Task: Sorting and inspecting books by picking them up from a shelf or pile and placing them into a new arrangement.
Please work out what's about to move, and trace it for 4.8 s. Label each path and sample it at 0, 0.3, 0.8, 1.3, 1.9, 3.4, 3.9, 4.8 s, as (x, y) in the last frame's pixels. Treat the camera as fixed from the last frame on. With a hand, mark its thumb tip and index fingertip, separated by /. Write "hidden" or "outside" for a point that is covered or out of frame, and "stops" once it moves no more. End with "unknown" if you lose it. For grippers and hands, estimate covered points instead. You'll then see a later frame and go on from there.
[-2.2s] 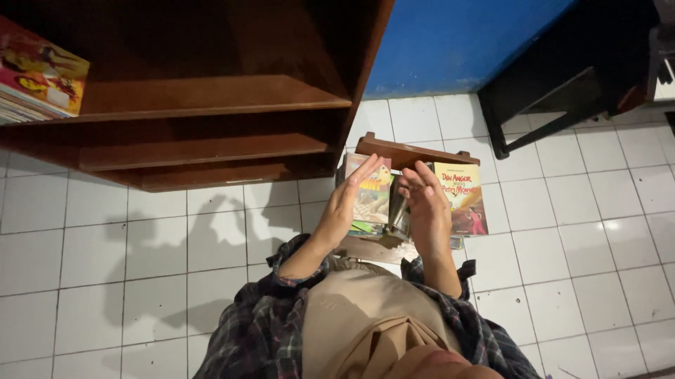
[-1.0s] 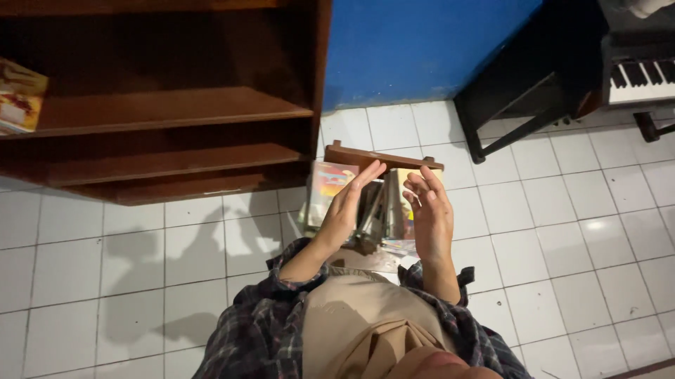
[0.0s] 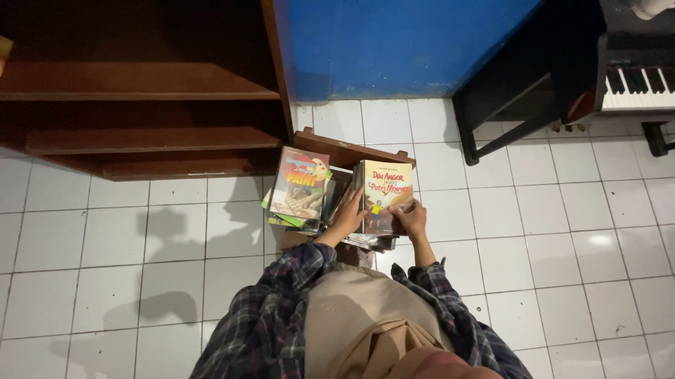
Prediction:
yellow illustrated storybook: (388, 197) (392, 193) (397, 172) (395, 172) (386, 180) (356, 186) (351, 184) (352, 180)
left hand: (366, 212)/(364, 186) (367, 211)/(367, 188) (384, 179)/(371, 159) (365, 171)/(359, 136) (351, 178)/(348, 141) (322, 179)/(322, 145) (321, 182)/(313, 140) (319, 178)/(310, 138)
right hand: (384, 210)/(408, 199) (400, 203)/(415, 199) (416, 188)/(424, 179) (436, 179)/(445, 157) (432, 184)/(441, 156) (406, 190)/(417, 159) (401, 185)/(412, 152) (398, 176)/(407, 142)

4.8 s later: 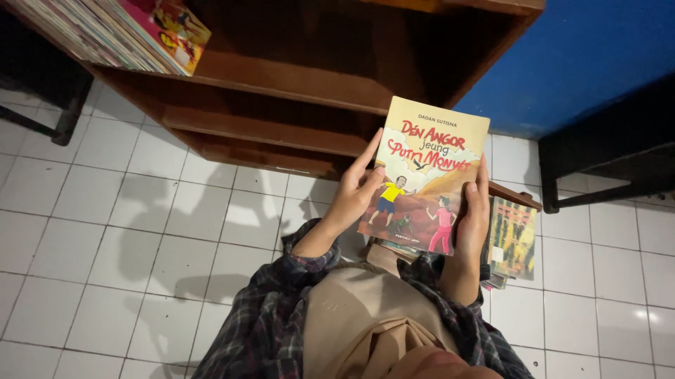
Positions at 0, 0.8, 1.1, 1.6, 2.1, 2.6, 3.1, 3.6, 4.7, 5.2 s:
yellow illustrated storybook: (425, 175) (416, 180) (406, 178) (413, 154) (431, 135) (440, 129) (410, 143) (356, 162) (284, 51) (255, 25)
left hand: (381, 172)/(380, 131) (375, 175)/(376, 135) (370, 174)/(372, 134) (374, 163)/(373, 122) (379, 157)/(375, 117) (382, 152)/(376, 111) (368, 154)/(362, 113) (341, 164)/(337, 123) (284, 92)/(276, 82) (261, 65)/(257, 62)
right hand: (465, 185)/(480, 152) (458, 193)/(473, 162) (453, 193)/(469, 163) (456, 177)/(470, 145) (463, 161)/(473, 129) (462, 154)/(472, 122) (449, 160)/(458, 130) (421, 172)/(431, 140) (329, 55)/(326, 47) (283, 27)/(291, 30)

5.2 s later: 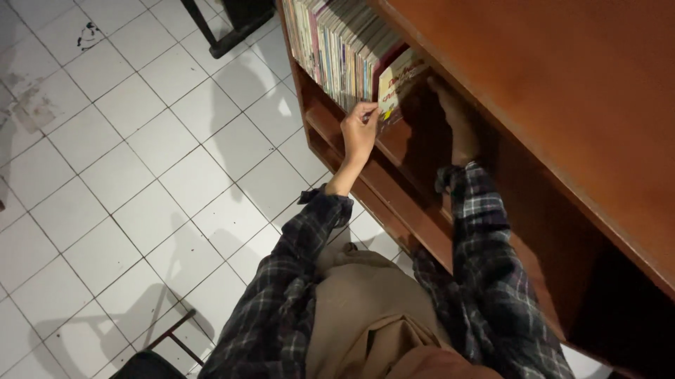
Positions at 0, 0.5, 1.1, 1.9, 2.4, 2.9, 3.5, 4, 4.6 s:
yellow illustrated storybook: (401, 89) (408, 72) (251, 133) stops
left hand: (381, 110)/(379, 105) (381, 99)/(378, 97) (369, 123)/(374, 120) (335, 166)/(354, 149) (330, 168)/(353, 151) (331, 175)/(359, 161) (314, 192)/(347, 186) (317, 219)/(350, 215) (345, 243)/(379, 241)
right hand: (426, 78)/(431, 80) (424, 72)/(424, 74) (419, 106)/(427, 93) (396, 184)/(392, 156) (395, 198)/(397, 164) (393, 222)/(402, 187) (364, 260)/(383, 228) (359, 286)/(382, 253) (386, 311)/(409, 277)

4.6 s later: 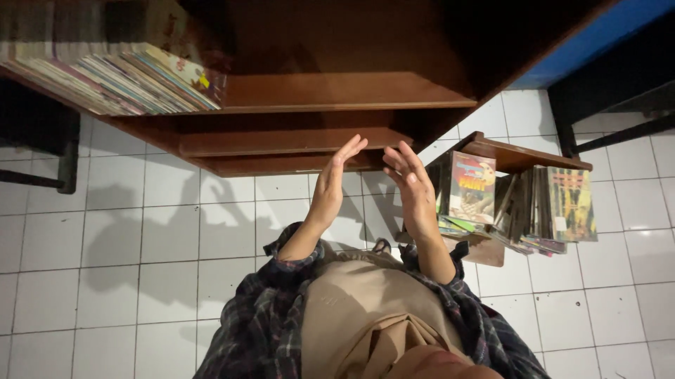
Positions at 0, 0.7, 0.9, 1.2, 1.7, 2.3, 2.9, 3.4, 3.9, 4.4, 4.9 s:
green bamboo-cover book: (572, 204) (572, 204) (572, 204) (572, 204) (572, 204) (572, 204) (572, 204) (572, 204) (472, 163) (486, 161) (521, 142)
left hand: (338, 158)/(359, 136) (365, 158)/(386, 136) (370, 159)/(390, 137) (372, 159)/(393, 137) (371, 157)/(394, 138) (392, 153)/(416, 134) (419, 150)/(441, 131) (442, 163)/(452, 156) (435, 186)/(440, 164) (435, 190)/(439, 173) (470, 158)/(460, 130)
right hand: (410, 174)/(403, 143) (441, 171)/(431, 141) (446, 173)/(436, 143) (449, 175)/(439, 145) (446, 178)/(439, 147) (464, 177)/(458, 146) (491, 164)/(480, 135) (483, 152)/(494, 133) (454, 185)/(480, 174) (474, 183)/(492, 181) (499, 176)/(509, 170)

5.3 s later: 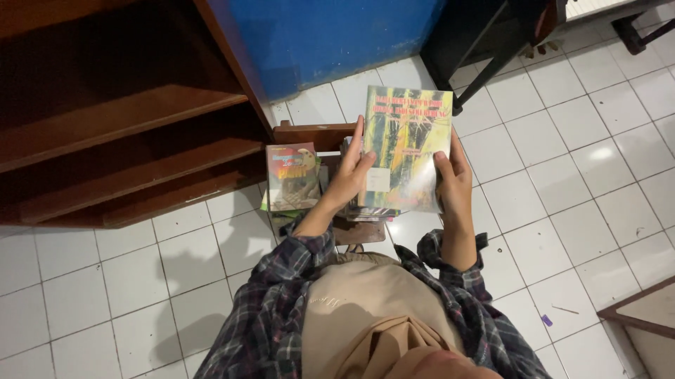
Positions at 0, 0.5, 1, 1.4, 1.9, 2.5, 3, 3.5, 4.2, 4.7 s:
green bamboo-cover book: (406, 149) (382, 167) (334, 196) (339, 207) (361, 205) (378, 211) (392, 213) (402, 222) (396, 226) (363, 217)
left hand: (374, 151)/(363, 115) (352, 164)/(343, 126) (323, 175)/(309, 131) (324, 179)/(310, 137) (333, 184)/(321, 146) (338, 187)/(329, 142) (345, 183)/(333, 140) (346, 185)/(334, 143) (339, 186)/(324, 146) (322, 186)/(307, 145)
right hand: (440, 152)/(452, 130) (440, 161)/(446, 135) (417, 167)/(421, 139) (416, 172)/(420, 143) (423, 179)/(427, 151) (431, 184)/(437, 155) (438, 180)/(442, 152) (438, 180)/(441, 151) (429, 175)/(433, 145) (411, 174)/(414, 146)

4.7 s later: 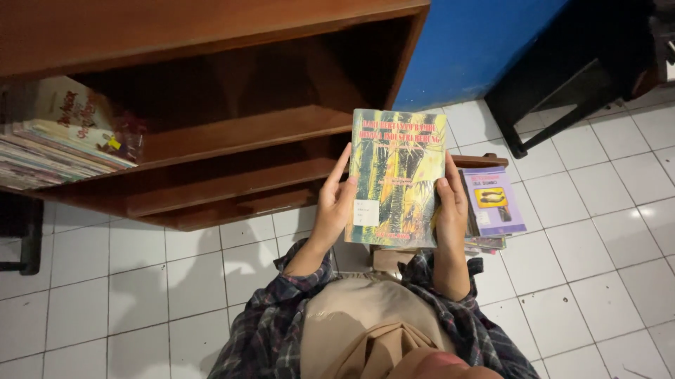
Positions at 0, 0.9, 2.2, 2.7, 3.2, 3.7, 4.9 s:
green bamboo-cover book: (395, 178) (360, 180) (370, 181) (349, 180) (321, 184) (308, 185) (308, 149)
left hand: (357, 178)/(348, 140) (323, 182)/(312, 144) (331, 189)/(317, 152) (311, 185)/(297, 149) (281, 188)/(268, 151) (265, 189)/(255, 153) (263, 154)/(250, 124)
right hand: (443, 181)/(449, 155) (400, 182)/(407, 156) (412, 180)/(415, 154) (396, 179)/(400, 154) (369, 182)/(374, 157) (357, 185)/(361, 160) (352, 143)/(352, 120)

